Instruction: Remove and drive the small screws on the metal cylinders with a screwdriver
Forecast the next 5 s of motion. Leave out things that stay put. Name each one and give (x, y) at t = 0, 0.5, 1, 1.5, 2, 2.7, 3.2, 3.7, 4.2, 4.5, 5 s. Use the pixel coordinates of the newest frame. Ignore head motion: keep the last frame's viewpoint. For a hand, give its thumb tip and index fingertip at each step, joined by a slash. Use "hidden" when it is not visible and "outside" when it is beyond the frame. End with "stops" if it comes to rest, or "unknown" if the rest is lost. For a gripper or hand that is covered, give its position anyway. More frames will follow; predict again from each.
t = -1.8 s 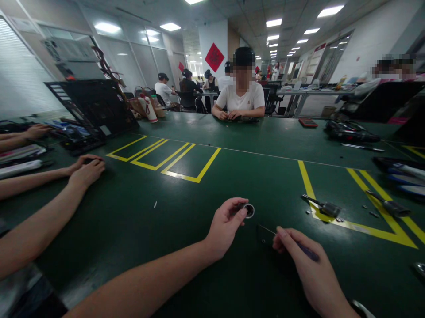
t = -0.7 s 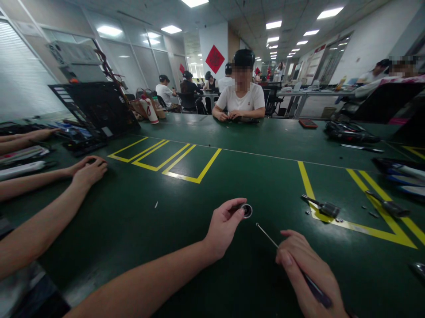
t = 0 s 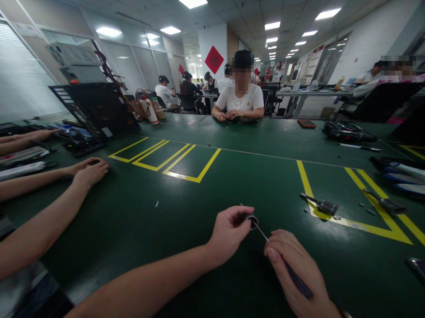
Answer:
purple-handled screwdriver: (286, 264) (281, 267) (272, 254) (343, 196) (355, 193) (319, 207) (273, 228) (290, 224) (274, 230) (290, 225) (302, 231)
metal cylinder with stem: (251, 221) (248, 223) (256, 236) (325, 189) (348, 190) (316, 161) stops
metal cylinder with stem: (327, 208) (327, 208) (327, 208) (327, 208) (327, 208) (315, 205) (258, 225) (259, 234) (240, 204) (246, 208) (247, 209)
left hand: (253, 222)/(255, 211) (251, 220)/(255, 212) (268, 247)/(265, 218) (264, 240)/(262, 214) (264, 242)/(264, 216) (262, 240)/(264, 217) (257, 235)/(263, 221) (268, 249)/(268, 231) (241, 204)/(238, 197) (247, 211)/(245, 201) (247, 211)/(247, 201)
right hand: (270, 252)/(264, 260) (268, 258)/(259, 260) (265, 254)/(254, 245) (317, 190)/(326, 185) (345, 189)/(354, 191) (308, 209)/(310, 202) (269, 233)/(263, 224) (278, 225)/(274, 215) (264, 230)/(259, 223) (280, 218)/(272, 217) (289, 217)/(290, 241)

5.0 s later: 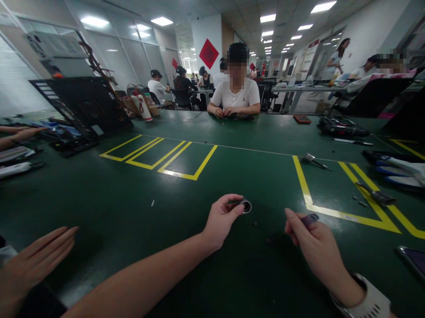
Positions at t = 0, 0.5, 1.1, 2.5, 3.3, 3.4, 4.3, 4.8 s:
purple-handled screwdriver: (299, 225) (299, 223) (301, 232) (304, 251) (297, 233) (296, 229) (279, 254) (288, 243)
left hand: (244, 207)/(244, 198) (243, 206)/(245, 197) (246, 210)/(247, 198) (247, 217)/(245, 206) (248, 216)/(245, 201) (248, 216)/(244, 200) (249, 220)/(244, 208) (248, 219)/(244, 207)
right hand: (285, 212)/(287, 236) (288, 207)/(290, 228) (287, 218)/(290, 239) (286, 238)/(281, 246) (281, 221)/(283, 241) (286, 217)/(283, 234) (268, 253)/(260, 246) (275, 238)/(268, 240)

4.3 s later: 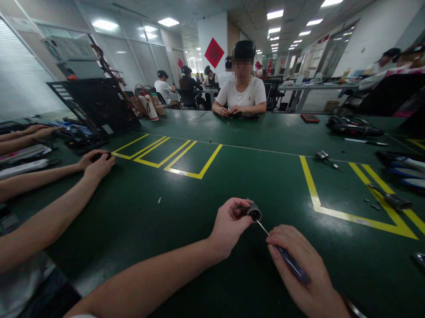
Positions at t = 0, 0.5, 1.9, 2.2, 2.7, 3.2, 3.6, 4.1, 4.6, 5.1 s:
purple-handled screwdriver: (285, 254) (295, 243) (285, 253) (282, 256) (282, 259) (282, 259) (280, 255) (281, 259) (283, 259) (302, 229)
left hand: (255, 220)/(250, 207) (253, 218)/(249, 206) (253, 220)/(253, 209) (252, 219)/(252, 212) (251, 218)/(251, 213) (252, 218)/(251, 213) (252, 218)/(251, 213) (251, 219)/(250, 213) (250, 216)/(248, 211) (251, 215)/(252, 199)
right hand: (274, 253)/(266, 246) (281, 238)/(274, 239) (274, 250)/(266, 246) (272, 253)/(263, 246) (271, 257)/(261, 247) (272, 257)/(262, 247) (271, 255)/(261, 246) (272, 257)/(261, 247) (275, 259)/(265, 251) (289, 219)/(287, 229)

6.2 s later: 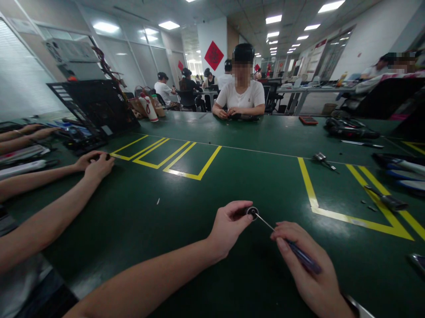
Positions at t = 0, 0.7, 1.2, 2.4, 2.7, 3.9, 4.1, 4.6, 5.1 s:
purple-handled screwdriver: (292, 246) (286, 253) (282, 259) (299, 211) (348, 204) (277, 230) (284, 236) (279, 240) (277, 235)
metal cylinder with stem: (252, 213) (248, 218) (249, 218) (288, 206) (336, 200) (253, 225) (240, 212) (241, 217) (243, 221)
left hand: (254, 218)/(254, 203) (250, 216)/(254, 208) (251, 217)/(254, 207) (263, 242)/(262, 211) (262, 243)/(264, 215) (251, 233)/(259, 222) (251, 217)/(245, 211) (250, 217)/(244, 218) (254, 221)/(247, 224)
right hand: (279, 244)/(273, 241) (274, 251)/(267, 246) (272, 256)/(261, 244) (293, 216)/(290, 209) (333, 205)/(337, 200) (263, 236)/(263, 227) (292, 226)/(279, 238) (280, 236)/(272, 249) (277, 224)/(271, 237)

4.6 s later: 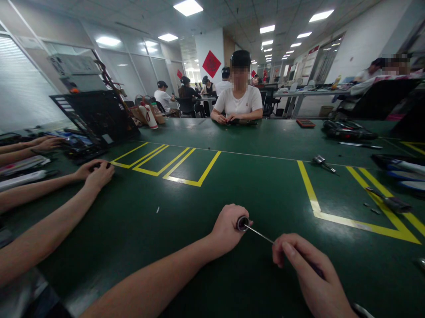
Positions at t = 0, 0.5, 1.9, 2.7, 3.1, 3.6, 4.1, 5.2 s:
purple-handled screwdriver: (282, 248) (279, 243) (282, 244) (288, 254) (281, 242) (287, 264) (288, 258) (298, 259)
metal cylinder with stem: (242, 223) (245, 228) (246, 229) (247, 232) (247, 230) (249, 233) stops
left hand: (252, 223)/(246, 225) (256, 228)/(249, 231) (254, 229)/(249, 230) (258, 234)/(251, 233) (259, 234)/(250, 233) (258, 237)/(253, 235) (255, 236)/(252, 235) (253, 234)/(252, 234)
right hand: (283, 244)/(275, 257) (279, 231)/(273, 245) (280, 231)/(276, 246) (271, 241)/(274, 262) (279, 226)/(276, 240) (272, 253)/(274, 272) (274, 245)/(274, 266) (283, 242)/(282, 264)

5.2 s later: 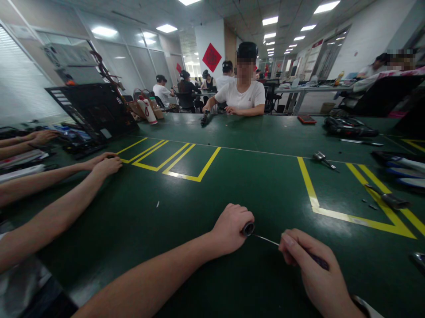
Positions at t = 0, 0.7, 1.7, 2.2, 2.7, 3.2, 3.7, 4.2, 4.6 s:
purple-handled screwdriver: (296, 252) (301, 248) (280, 237) (281, 236) (290, 237) (291, 240) (289, 240) (294, 240) (286, 253)
left hand: (251, 229)/(251, 228) (254, 228)/(251, 224) (251, 227)/(250, 227) (249, 228)/(249, 229) (248, 228)/(250, 228) (249, 229)/(250, 228) (255, 241)/(254, 236) (252, 230)/(250, 220) (253, 229)/(251, 225)
right hand: (281, 236)/(280, 257) (289, 229)/(289, 252) (278, 225)/(273, 241) (280, 219)/(277, 237) (286, 219)/(284, 237) (284, 222)/(284, 240) (278, 222)/(280, 242) (295, 223)/(294, 243) (272, 244)/(269, 259)

